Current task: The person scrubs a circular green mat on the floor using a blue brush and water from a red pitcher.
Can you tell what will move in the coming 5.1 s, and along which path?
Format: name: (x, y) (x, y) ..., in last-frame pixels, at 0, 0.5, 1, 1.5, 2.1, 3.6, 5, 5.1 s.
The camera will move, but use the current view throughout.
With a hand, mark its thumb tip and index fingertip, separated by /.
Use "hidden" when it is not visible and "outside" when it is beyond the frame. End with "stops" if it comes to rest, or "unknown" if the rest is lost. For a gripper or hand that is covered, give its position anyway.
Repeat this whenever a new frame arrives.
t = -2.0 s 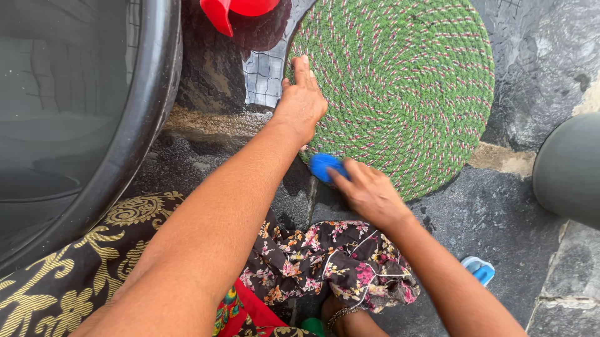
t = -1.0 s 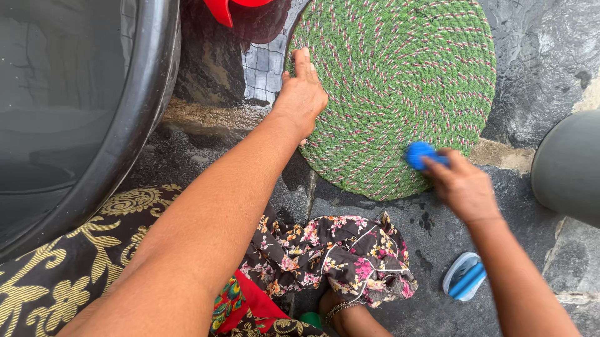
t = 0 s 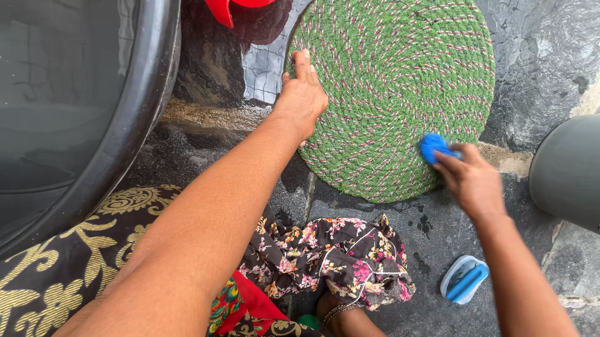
blue scrub brush: (437, 152) (381, 130) (333, 157) (402, 196) (355, 198) (354, 133) (332, 145) (335, 155)
left hand: (295, 131)/(309, 80) (294, 130)/(307, 83) (297, 119)/(307, 82) (296, 121)/(305, 83) (296, 127)/(306, 83) (297, 140)/(311, 69) (308, 58)/(299, 34) (307, 55)/(297, 32)
right hand: (432, 165)/(433, 155) (382, 148)/(383, 136) (339, 174)/(337, 160) (412, 212)/(395, 193) (379, 212)/(359, 196) (352, 148)/(359, 137) (343, 165)/(328, 143) (345, 173)/(330, 151)

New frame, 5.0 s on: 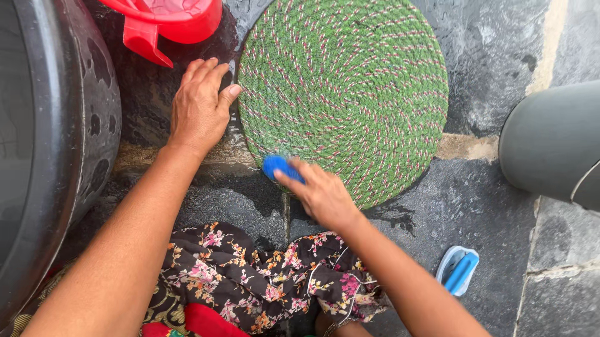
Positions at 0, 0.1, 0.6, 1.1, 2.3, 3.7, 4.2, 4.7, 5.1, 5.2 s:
blue scrub brush: (280, 169) (285, 178) (243, 84) (246, 120) (324, 51) (423, 44) (397, 140) (394, 18) (365, 118) (366, 91)
left hand: (237, 88)/(224, 65) (235, 86)/(222, 64) (224, 67)/(208, 49) (239, 78)/(207, 44) (290, 129)/(247, 57) (293, 129)/(251, 56) stops
right hand: (296, 186)/(275, 168) (300, 194)/(278, 177) (260, 112)/(238, 88) (264, 138)/(247, 119) (320, 74)/(325, 56) (417, 58)/(427, 49) (387, 145)/(404, 135) (381, 38)/(409, 5) (356, 136)/(374, 106) (359, 111)/(376, 82)

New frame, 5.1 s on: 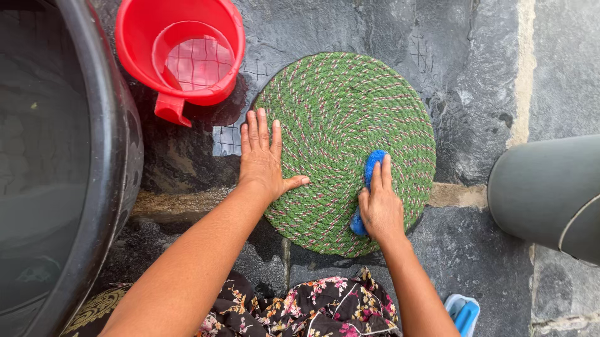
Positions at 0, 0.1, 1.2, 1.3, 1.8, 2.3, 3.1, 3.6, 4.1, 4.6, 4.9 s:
blue scrub brush: (373, 168) (372, 144) (311, 63) (270, 83) (356, 59) (416, 102) (422, 134) (271, 138) (375, 248) (320, 219) (349, 209)
left hand: (309, 180)/(274, 119) (309, 180)/(274, 120) (309, 182)/(275, 121) (309, 182)/(275, 122) (309, 182)/(274, 123) (309, 181)/(275, 121) (307, 169)/(278, 120) (261, 129)/(254, 110) (288, 210)/(279, 142) stops
right hand: (365, 184)/(380, 157) (367, 161)/(381, 136) (315, 88)/(313, 60) (293, 101)/(284, 72) (358, 77)/(361, 54) (403, 119)/(419, 108) (410, 147)/(425, 136) (274, 161)/(264, 137) (395, 270)/(371, 244) (338, 244)/(329, 221) (363, 228)/(353, 209)

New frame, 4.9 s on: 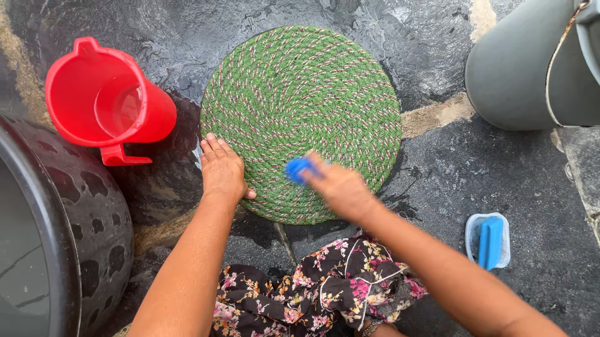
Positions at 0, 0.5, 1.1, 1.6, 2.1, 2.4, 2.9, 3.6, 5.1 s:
blue scrub brush: (301, 170) (281, 150) (364, 69) (280, 99) (211, 116) (308, 38) (201, 92) (265, 54) (376, 94)
right hand: (324, 182)/(304, 169) (300, 168)/(287, 148) (364, 79)/(370, 74) (295, 116)/(283, 103) (241, 141)/(223, 113) (316, 75)/(308, 44) (231, 109)/(215, 88) (282, 88)/(273, 64) (370, 126)/(374, 101)

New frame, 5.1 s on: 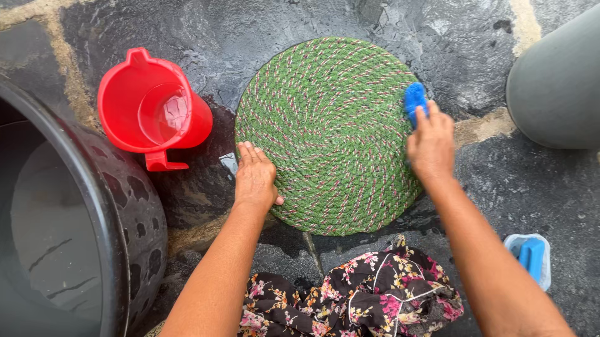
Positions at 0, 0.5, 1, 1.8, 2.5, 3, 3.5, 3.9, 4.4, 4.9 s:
blue scrub brush: (415, 103) (321, 160) (299, 165) (273, 140) (276, 156) (394, 120) (358, 111) (274, 112) (379, 51) (333, 44)
right hand: (407, 136)/(413, 110) (341, 183)/(330, 163) (315, 190)/(306, 166) (294, 165)/(284, 140) (299, 181)/(288, 157) (384, 151)/(391, 128) (358, 142)/(358, 120) (292, 140)/(286, 115) (375, 72)/(377, 58) (335, 67)/(336, 56)

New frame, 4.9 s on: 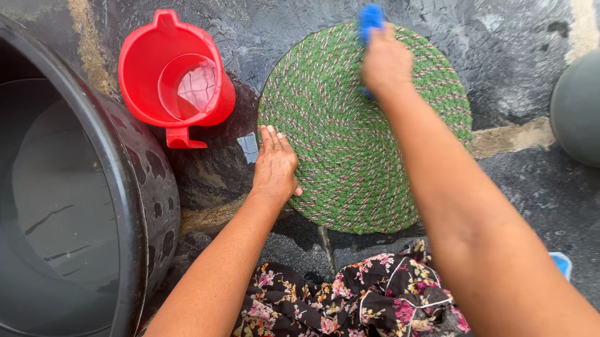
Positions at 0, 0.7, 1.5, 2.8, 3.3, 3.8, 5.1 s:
blue scrub brush: (370, 26) (433, 50) (413, 160) (309, 176) (357, 87) (411, 81) (337, 158)
left hand: (298, 194)/(277, 132) (305, 184)/(283, 130) (295, 190)/(268, 128) (293, 196)/(265, 131) (293, 196)/(263, 131) (290, 196)/(262, 131) (288, 193)/(261, 130)
right hand: (370, 53)/(372, 40) (416, 79)/(427, 64) (434, 185)/(417, 160) (331, 198)/(321, 174) (363, 113)/(362, 91) (408, 104)/(409, 83) (355, 183)/(349, 158)

